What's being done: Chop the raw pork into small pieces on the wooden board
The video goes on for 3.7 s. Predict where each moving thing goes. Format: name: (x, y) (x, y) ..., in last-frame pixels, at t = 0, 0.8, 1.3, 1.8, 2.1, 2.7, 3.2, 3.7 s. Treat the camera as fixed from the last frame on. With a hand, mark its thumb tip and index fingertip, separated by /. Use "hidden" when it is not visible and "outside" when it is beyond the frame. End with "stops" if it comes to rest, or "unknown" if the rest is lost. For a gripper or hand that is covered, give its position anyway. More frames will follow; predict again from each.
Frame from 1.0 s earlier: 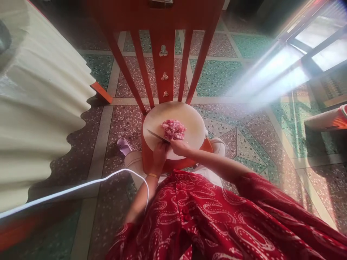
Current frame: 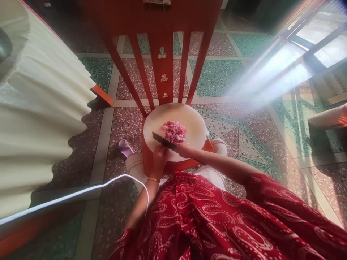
kitchen knife: (168, 144) (173, 146) (167, 145) (168, 145) (162, 139) (171, 134) (180, 129) (184, 138)
small strip of raw pork: (165, 147) (164, 148) hidden hidden hidden hidden (158, 135) hidden
left hand: (166, 149)/(168, 149) (165, 151)/(167, 149) (166, 151)/(167, 150) (166, 149)/(167, 149) (168, 150)/(169, 149) (167, 149)/(168, 149) (161, 135)/(161, 134) (174, 126)/(176, 128)
right hand: (175, 150)/(174, 148) (185, 154)/(181, 152) (177, 152)/(174, 148) (176, 152)/(175, 151) (168, 145)/(170, 147) unknown

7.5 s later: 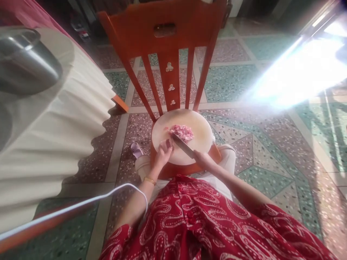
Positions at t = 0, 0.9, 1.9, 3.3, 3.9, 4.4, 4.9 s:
kitchen knife: (185, 147) hidden (178, 141) (176, 142) (176, 151) (170, 149) (173, 149)
left hand: (172, 148)/(166, 145) (169, 145)/(169, 142) (169, 146)/(168, 143) (165, 152)/(164, 147) unknown

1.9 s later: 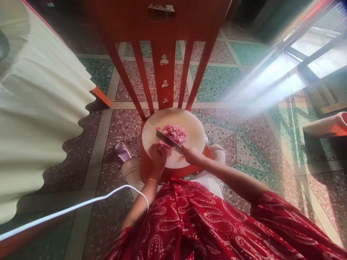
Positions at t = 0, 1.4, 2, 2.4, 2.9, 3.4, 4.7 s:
kitchen knife: (172, 143) (169, 144) (170, 154) (164, 152) (166, 152) (165, 151) (186, 147)
slab of raw pork: (166, 147) (164, 155) (164, 153) (164, 151) (165, 151) (164, 149) (162, 141)
left hand: (162, 148)/(161, 145) (157, 156)/(157, 150) unknown
right hand: (185, 154)/(182, 150) (180, 151)/(176, 148) (186, 162)/(183, 160) (178, 161)/(176, 158) (180, 159)/(177, 156) (177, 158)/(171, 151) (200, 151)/(199, 152)

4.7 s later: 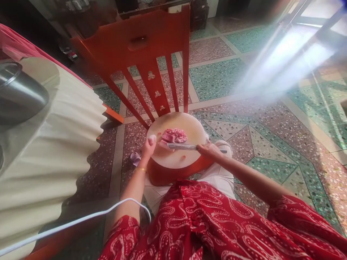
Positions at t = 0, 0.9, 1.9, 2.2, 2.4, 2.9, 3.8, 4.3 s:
kitchen knife: (185, 147) (178, 147) (167, 149) (176, 148) (175, 152) (176, 148) (175, 147) (164, 150)
slab of raw pork: (164, 145) (164, 154) (170, 153) stops
left hand: (155, 143)/(153, 142) (164, 157)/(161, 154) (174, 156)/(175, 153) stops
right hand: (199, 149)/(199, 151) (190, 150)/(189, 150) (177, 154)/(175, 153) (189, 153)/(188, 153) (188, 155)/(185, 155) (189, 152)/(185, 152) (189, 152)/(186, 152) (173, 154)/(171, 151)

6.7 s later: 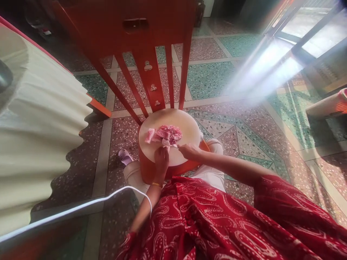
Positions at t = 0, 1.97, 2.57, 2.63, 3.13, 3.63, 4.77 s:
kitchen knife: (169, 146) (168, 147) (172, 146) (171, 145) (155, 146) (166, 149) (161, 147)
right hand: (182, 151)/(178, 148) (182, 153)/(179, 151) (186, 151)/(181, 149) (186, 151)/(181, 149) (166, 149)/(163, 144) (180, 152)/(176, 149) (171, 151)/(167, 148)

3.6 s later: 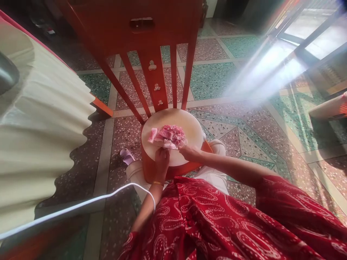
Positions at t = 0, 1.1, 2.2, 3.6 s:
kitchen knife: (169, 148) (163, 146) (154, 144) (169, 146)
right hand: (183, 152)/(179, 148) (174, 151)/(169, 147) (165, 149)/(164, 149) (183, 150)/(178, 147)

